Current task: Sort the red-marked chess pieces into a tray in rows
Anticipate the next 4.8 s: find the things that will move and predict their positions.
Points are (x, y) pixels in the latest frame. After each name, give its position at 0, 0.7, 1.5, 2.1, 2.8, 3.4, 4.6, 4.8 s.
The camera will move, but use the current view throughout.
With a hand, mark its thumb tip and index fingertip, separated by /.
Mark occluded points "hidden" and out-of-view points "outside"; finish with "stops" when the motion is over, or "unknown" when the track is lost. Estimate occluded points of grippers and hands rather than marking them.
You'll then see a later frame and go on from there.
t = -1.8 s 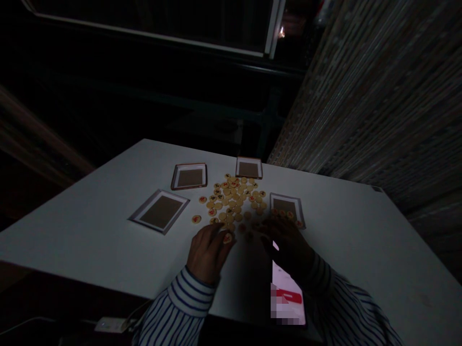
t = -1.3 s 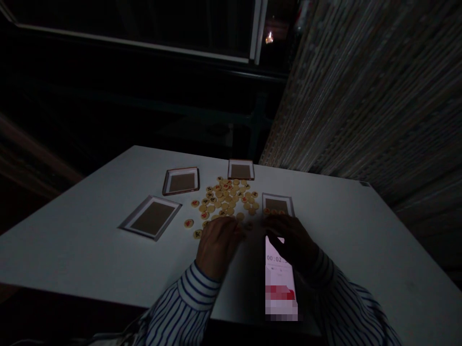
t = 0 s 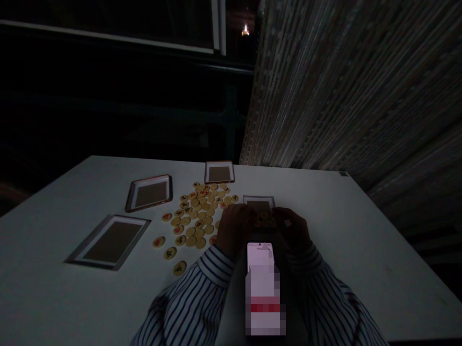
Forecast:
left hand: (253, 216)/(253, 212) (264, 225)/(265, 225) (260, 224)/(262, 217) (257, 221)/(262, 216) (251, 220)/(252, 215) (247, 228)/(250, 220) (243, 229)/(249, 223) (243, 230)/(248, 223)
right hand: (275, 215)/(272, 211) (264, 221)/(261, 216) (264, 219)/(261, 215) (263, 222)/(259, 215) (266, 220)/(262, 214) (277, 212)/(273, 205) (275, 217)/(271, 211) (275, 216)/(271, 211)

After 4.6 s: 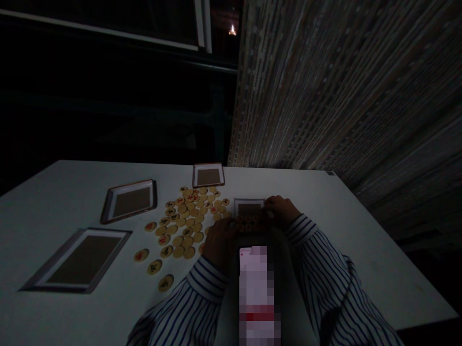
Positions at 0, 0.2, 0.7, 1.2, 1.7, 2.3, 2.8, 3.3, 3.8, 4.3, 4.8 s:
left hand: (235, 234)/(240, 227) (234, 235)/(240, 227) (235, 234)/(239, 228) (235, 234)/(240, 227) (235, 235)/(240, 227) (237, 235)/(241, 227) (237, 235)/(240, 227) (237, 234)/(240, 227) (231, 228)/(232, 222) (195, 236)/(194, 225) (200, 256)/(202, 244)

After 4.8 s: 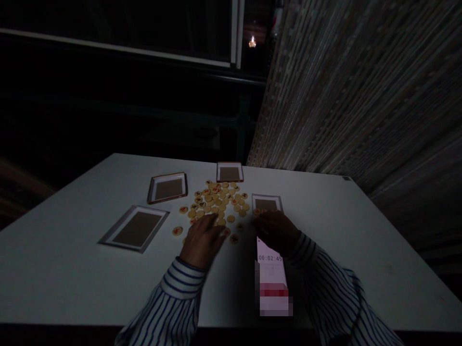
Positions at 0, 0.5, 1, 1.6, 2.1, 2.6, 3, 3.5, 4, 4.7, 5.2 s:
round wooden chess piece with red character: (225, 232) (226, 232) (226, 231) (234, 222) hidden hidden hidden hidden (270, 210) stops
left hand: (224, 236)/(225, 227) (224, 236)/(227, 227) (225, 234)/(227, 228) (233, 224)/(234, 218) (246, 215)/(246, 209) (263, 206)/(263, 205) (266, 216)/(267, 209) (269, 213)/(271, 208) (269, 210)/(270, 206) stops

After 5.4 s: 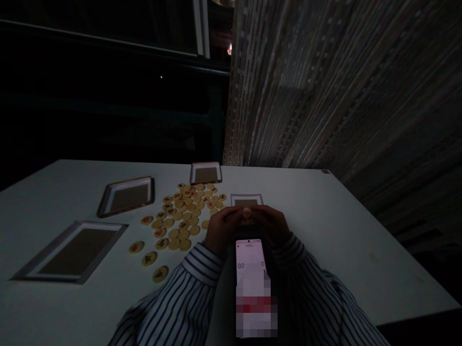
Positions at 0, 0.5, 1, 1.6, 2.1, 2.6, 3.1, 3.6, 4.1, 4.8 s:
round wooden chess piece with red character: (247, 212) (247, 212) (247, 212) (246, 212) (247, 213) (261, 206) (264, 199) (260, 198) (258, 201) (258, 203)
left hand: (244, 212)/(244, 209) (246, 212)/(245, 208) (245, 211)/(244, 211) (246, 212)/(245, 208) (246, 213)/(246, 210) (231, 212)/(234, 207) (233, 214)/(238, 212) (231, 216)/(236, 212) stops
right hand: (251, 215)/(248, 210) (251, 215)/(249, 210) (252, 215)/(249, 211) (248, 219)/(246, 209) (247, 220)/(244, 209) (262, 212)/(259, 203) (265, 202)/(262, 196) (261, 201)/(259, 197) (259, 204)/(257, 200) (259, 205)/(257, 202)

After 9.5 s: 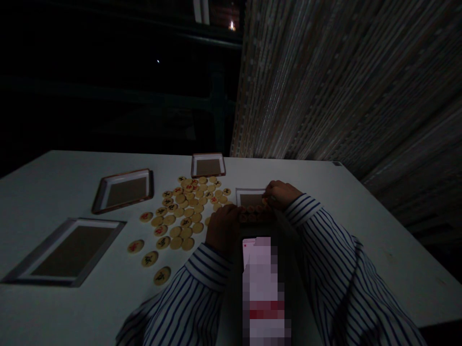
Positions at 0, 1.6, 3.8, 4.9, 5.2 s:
left hand: (238, 216)/(243, 209) (183, 175)/(185, 169) (164, 183)/(164, 180) (158, 175)/(156, 165) (144, 177)/(144, 171)
right hand: (268, 200)/(263, 198) (272, 188)/(264, 184) (249, 183)/(247, 186) (252, 181)/(248, 179) (252, 181)/(247, 178)

